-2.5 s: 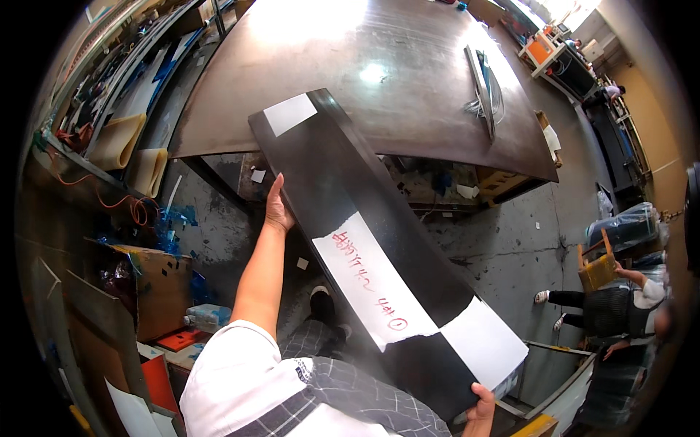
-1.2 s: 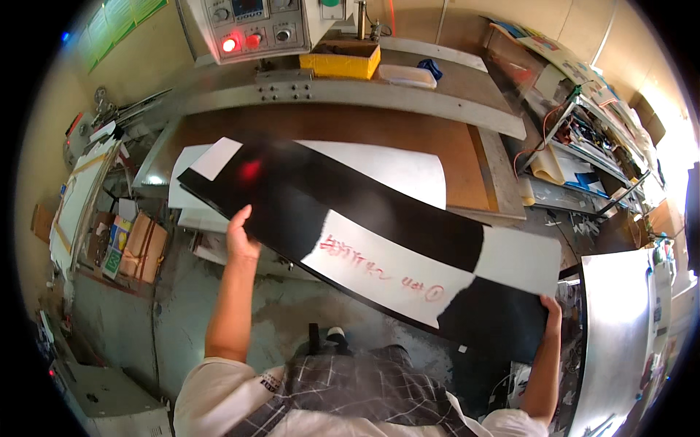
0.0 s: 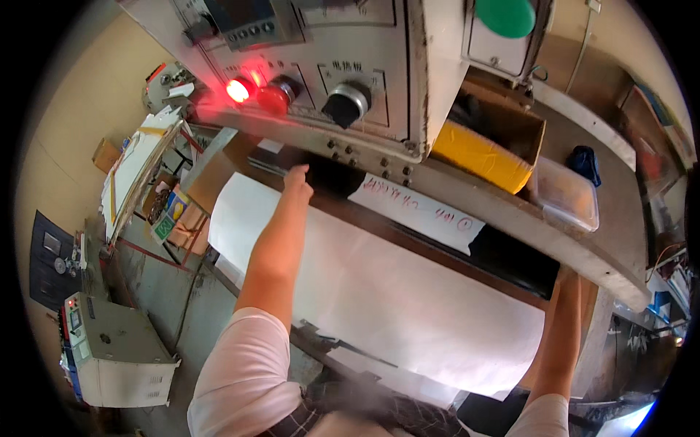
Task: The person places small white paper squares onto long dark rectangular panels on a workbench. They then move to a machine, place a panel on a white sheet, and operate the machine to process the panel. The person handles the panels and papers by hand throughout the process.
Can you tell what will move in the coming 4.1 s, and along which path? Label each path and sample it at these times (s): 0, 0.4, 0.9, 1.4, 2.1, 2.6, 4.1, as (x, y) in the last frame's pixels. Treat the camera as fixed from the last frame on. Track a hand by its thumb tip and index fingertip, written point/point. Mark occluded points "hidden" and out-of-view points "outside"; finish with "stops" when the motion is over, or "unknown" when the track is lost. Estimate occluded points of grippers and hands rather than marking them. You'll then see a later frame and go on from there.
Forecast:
long white paper sheet: (372, 290) (372, 290) (362, 286) (365, 243) (379, 199) (398, 195) (398, 195)
left hand: (305, 164)/(302, 165) (221, 207)/(213, 202) (215, 227)/(220, 229) (214, 193)/(219, 191) (271, 164)/(270, 157) (233, 193)/(227, 185) (284, 298)/(280, 304)
right hand: (562, 239)/(558, 232) (561, 341)/(564, 345) (506, 391)/(508, 382) (528, 364)/(530, 362) (542, 288)/(547, 283) (477, 339)/(483, 338) (384, 362)/(378, 377)

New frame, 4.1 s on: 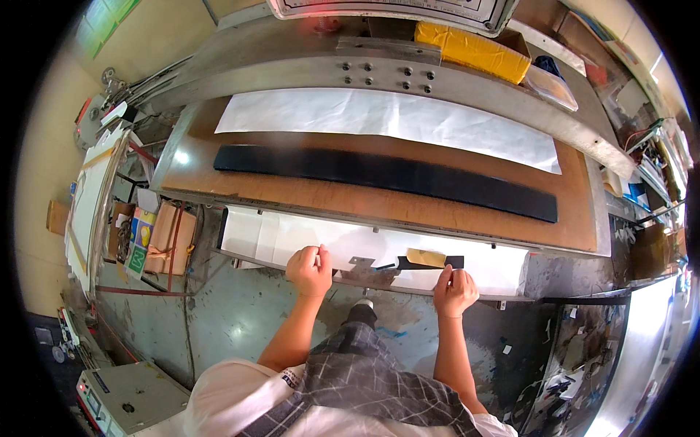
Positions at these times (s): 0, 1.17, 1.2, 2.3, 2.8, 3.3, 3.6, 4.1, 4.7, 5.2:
left hand: (322, 248)/(320, 256) (342, 257)/(335, 261) (343, 257)/(336, 262) (337, 257)/(329, 258) (418, 328)/(415, 324) (468, 385)/(469, 380) (445, 328)/(444, 319) (551, 388)/(550, 385) (597, 423)/(597, 422) (600, 424)/(600, 422)
right hand: (452, 267)/(453, 284) outside outside (559, 277)/(564, 270) (407, 419)/(407, 420) outside/(427, 435) outside outside outside outside

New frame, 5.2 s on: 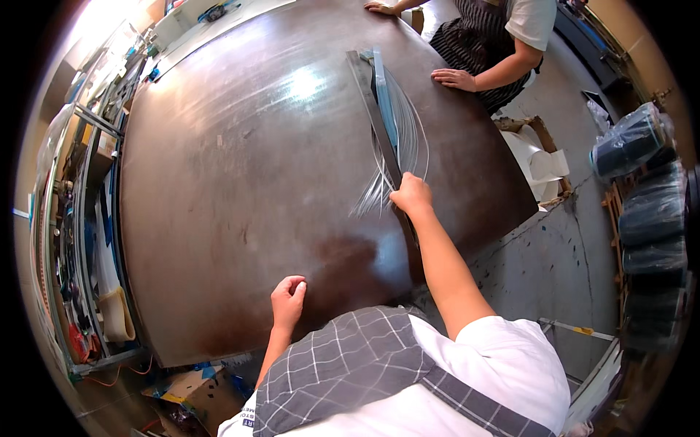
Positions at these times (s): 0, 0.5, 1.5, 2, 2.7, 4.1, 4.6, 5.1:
bundle of long dark and blue strips: (386, 129) (389, 129) (374, 133) (375, 140) stops
left hand: (303, 282)/(302, 279) (372, 174)/(373, 174) (359, 161)/(355, 167) (212, 194)/(198, 197) unknown
right hand: (396, 192)/(406, 185) (406, 189)/(416, 179) (417, 154)/(427, 151) (461, 128)/(480, 121) stops

